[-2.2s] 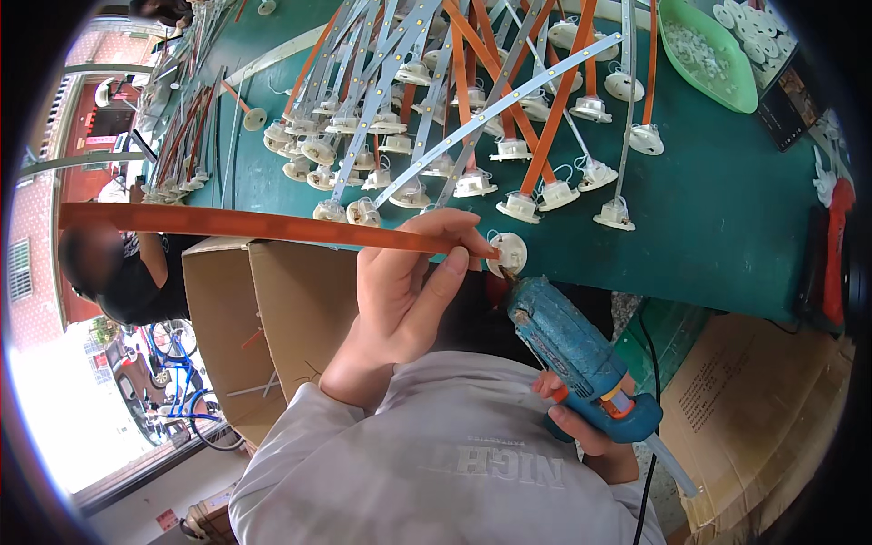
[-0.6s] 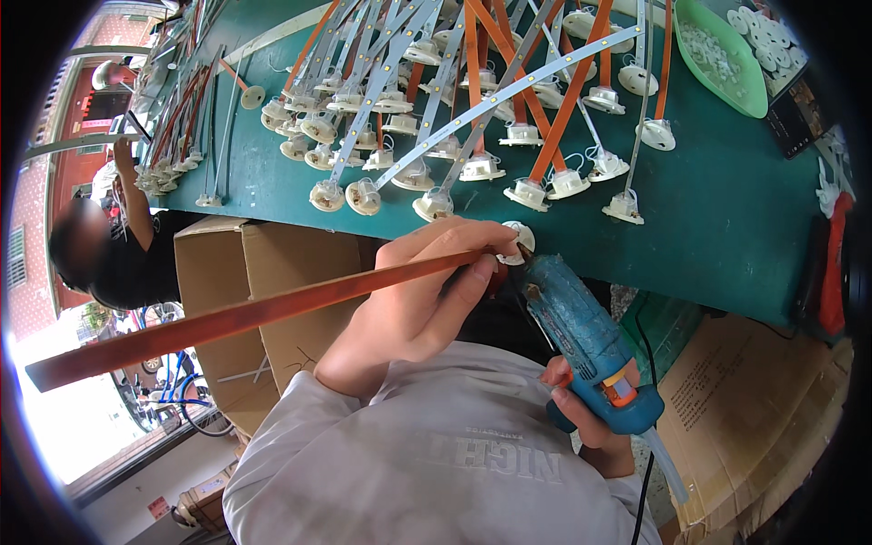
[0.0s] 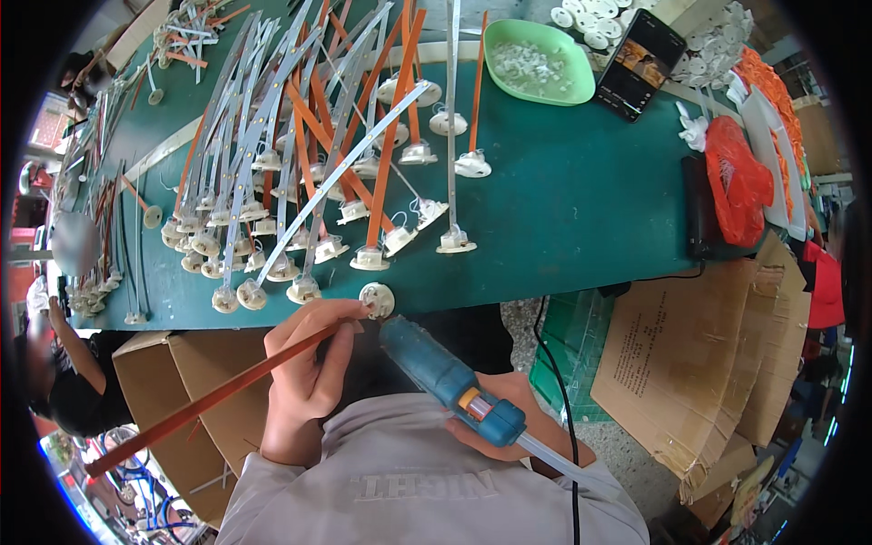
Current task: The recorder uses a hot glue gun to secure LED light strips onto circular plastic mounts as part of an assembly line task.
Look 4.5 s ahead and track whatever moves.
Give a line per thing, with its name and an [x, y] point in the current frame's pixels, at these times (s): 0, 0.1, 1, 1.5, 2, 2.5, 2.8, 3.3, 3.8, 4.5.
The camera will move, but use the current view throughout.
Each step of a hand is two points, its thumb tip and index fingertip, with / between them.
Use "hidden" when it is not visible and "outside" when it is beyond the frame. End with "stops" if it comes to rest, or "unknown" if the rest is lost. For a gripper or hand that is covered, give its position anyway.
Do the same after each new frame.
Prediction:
blue hot glue gun: [443, 373] [448, 372] [647, 186] [645, 183] stops
orange-backed LED strip with round white mount: [243, 381] [245, 382] [242, 187] [426, 143] [433, 154] stops
orange-backed LED strip with round white mount: hidden hidden hidden hidden hidden hidden hidden [62, 247] [139, 292] [181, 312]
left hand: [340, 326]/[356, 306] [345, 324]/[357, 304] [341, 283]/[336, 247] [407, 223]/[395, 176] [141, 254]/[134, 242] [121, 251]/[116, 243] [113, 256]/[112, 253] [101, 274]/[101, 271] [272, 318]/[245, 302] [314, 306]/[309, 301]
right hand: [448, 427]/[453, 401] [455, 426]/[459, 400] [621, 197]/[615, 177] [620, 193]/[614, 175] [618, 198]/[614, 182] [619, 193]/[615, 181] stops

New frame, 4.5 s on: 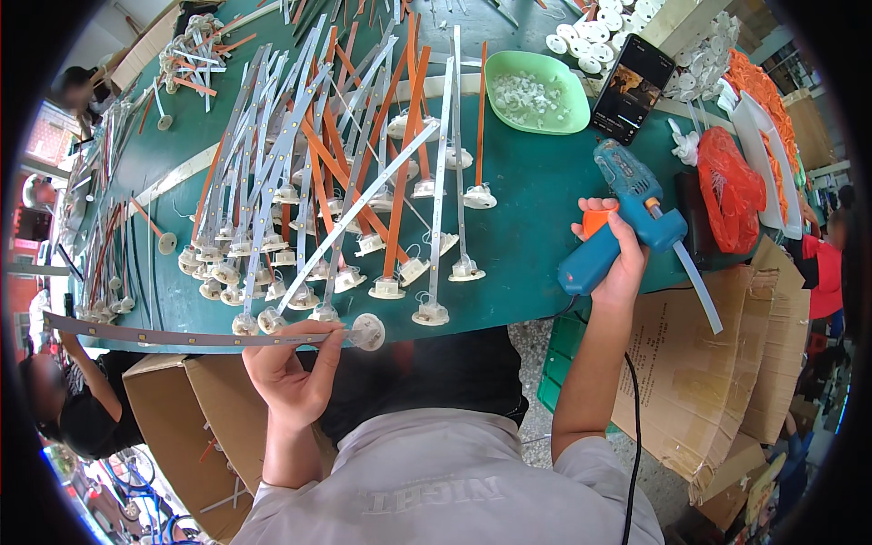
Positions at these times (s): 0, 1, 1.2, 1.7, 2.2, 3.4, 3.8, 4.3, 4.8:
blue hot glue gun: [640, 199] [636, 200] [640, 197] [651, 281] [447, 380] stops
orange-backed LED strip with round white mount: [204, 339] [211, 340] [214, 311] [216, 294] [217, 342] [228, 291] [223, 283] [228, 279] [226, 374]
left hand: [334, 332]/[329, 328] [340, 337]/[334, 332] [341, 329]/[332, 327] [340, 322]/[332, 322] [341, 321]/[338, 315] [341, 319]/[338, 310] [341, 317]/[337, 309] [343, 320]/[338, 314] [341, 324]/[338, 316]
right hand: [614, 213]/[609, 201] [609, 214]/[606, 204] [622, 212]/[607, 200] [610, 347]/[611, 305] [438, 425]/[435, 412] [437, 425]/[447, 417] [438, 421]/[448, 413] [438, 423]/[445, 410] [441, 420]/[440, 401]

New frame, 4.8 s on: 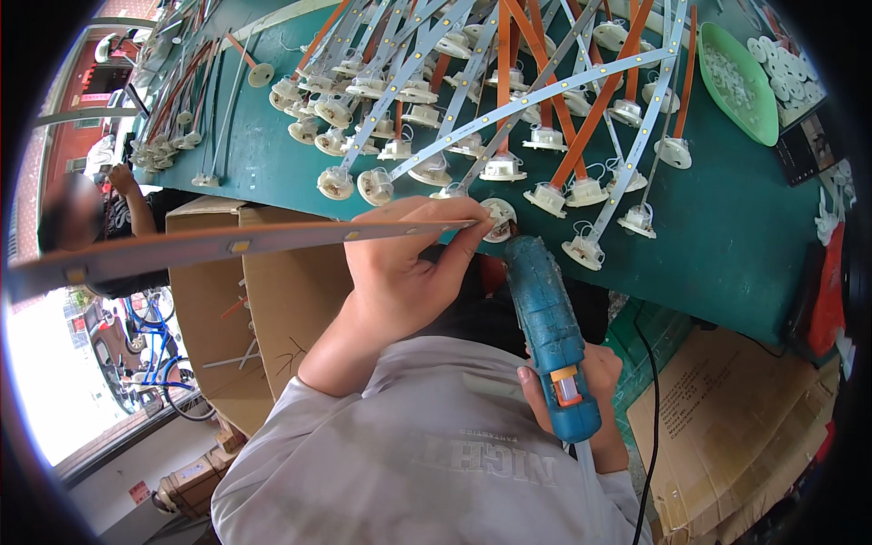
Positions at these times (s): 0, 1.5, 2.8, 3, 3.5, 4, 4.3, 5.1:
blue hot glue gun: [549, 327] [539, 342] [535, 340] [560, 333] [766, 301] [750, 252] stops
orange-backed LED strip with round white mount: [293, 237] [474, 100] [322, 131] [272, 200] [266, 91] [314, 44] outside [518, 21]
left hand: [470, 220]/[473, 209] [458, 230]/[480, 202] [453, 230]/[469, 218] [438, 243]/[452, 230] [334, 169]/[325, 146] [361, 144]/[357, 120] [466, 58]/[476, 35] [327, 64]/[319, 41]
right hand: [524, 372]/[536, 352] [522, 388]/[528, 374] [524, 387]/[532, 368] [534, 384]/[551, 363] [707, 364]/[721, 314] [722, 312]/[716, 265] [715, 306]/[709, 257] [717, 305]/[709, 257]

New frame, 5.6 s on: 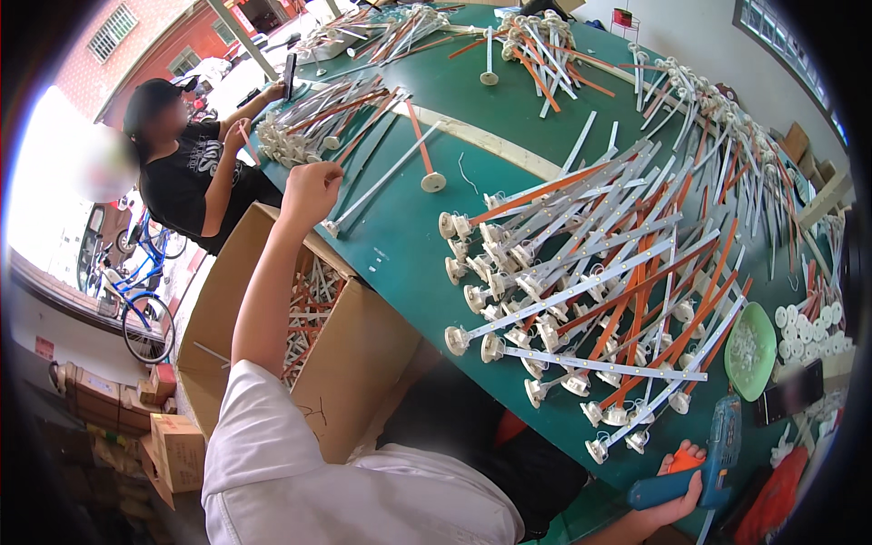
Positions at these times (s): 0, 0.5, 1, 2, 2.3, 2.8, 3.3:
blue hot glue gun: [719, 454] [723, 445] [722, 447] [545, 490] [542, 487] [534, 488] [533, 487]
orange-backed LED strip with round white mount: [386, 177] [389, 168] [306, 129] [470, 342] stops
left hand: [341, 178]/[342, 171] [359, 197]/[360, 189] [365, 191]/[359, 185] [534, 393]/[537, 387] stops
right hand: [698, 474]/[700, 452] [699, 465]/[702, 444] [696, 467]/[700, 445] [505, 515]/[515, 499] [507, 511]/[516, 498] [499, 513]/[512, 508] [501, 512]/[514, 511]

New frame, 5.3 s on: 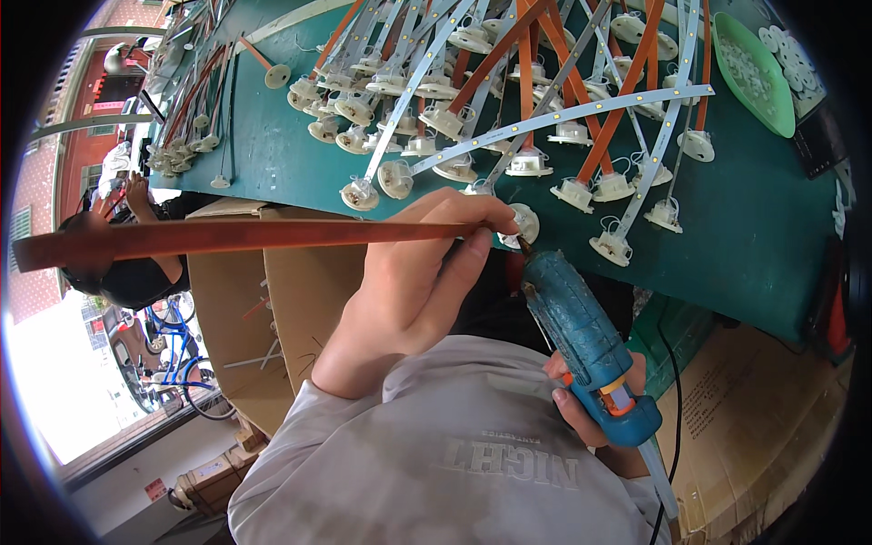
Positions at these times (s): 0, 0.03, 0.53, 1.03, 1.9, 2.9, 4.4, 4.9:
blue hot glue gun: [583, 338] [582, 338] [575, 335] [573, 335] [581, 328] [587, 334] [580, 341] [707, 332]
orange-backed LED strip with round white mount: [293, 233] [291, 234] [300, 253] [302, 253] [301, 259] [312, 308] [312, 308] [258, 260]
left hand: [473, 240]/[499, 219] [473, 240]/[499, 218] [468, 242]/[496, 219] [467, 244]/[494, 219] [467, 244]/[497, 218] [488, 253]/[509, 226] [485, 249]/[506, 227] [442, 246]/[450, 210]
right hand: [553, 389]/[561, 379] [552, 389]/[561, 380] [548, 386]/[566, 385] [546, 385]/[563, 383] [551, 378]/[570, 378] [555, 387]/[564, 382] [557, 391]/[568, 379] [644, 417]/[654, 375]

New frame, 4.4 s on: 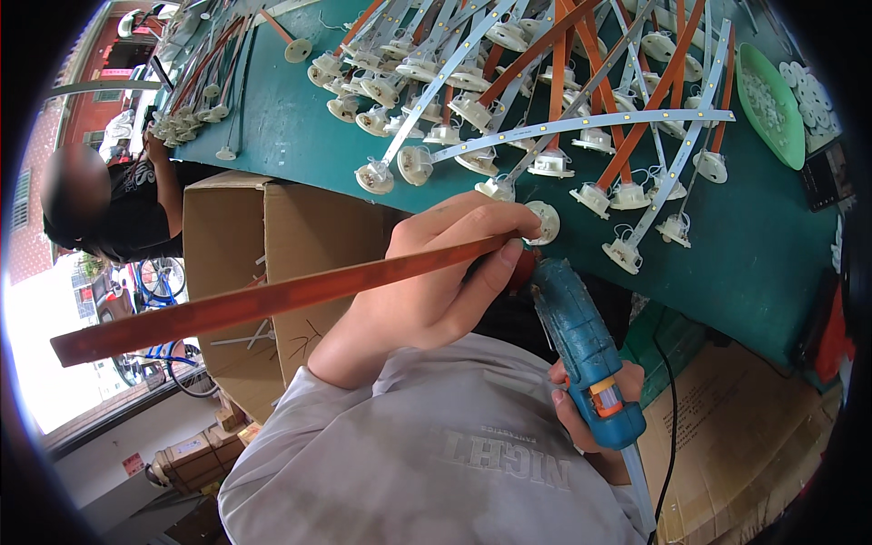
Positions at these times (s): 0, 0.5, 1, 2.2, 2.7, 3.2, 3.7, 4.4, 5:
blue hot glue gun: [580, 343] [705, 344] [787, 265] [789, 264] [768, 250] [768, 248] [765, 241] stops
orange-backed LED strip with round white mount: [324, 286] [271, 230] [319, 23] outside stops
left hand: [503, 243]/[526, 222] [462, 235]/[476, 199] [328, 100]/[326, 83] [545, 471]/[557, 466] [464, 455]/[474, 426] [437, 445]/[475, 453] [392, 439]/[416, 446] [453, 445]/[480, 448] [476, 458]/[493, 456]
right hand: [554, 392]/[566, 380] [639, 423]/[652, 382] [765, 301]/[760, 270] [749, 298]/[748, 257] [733, 289]/[734, 251] [731, 281]/[733, 246] [730, 278]/[733, 244] stops

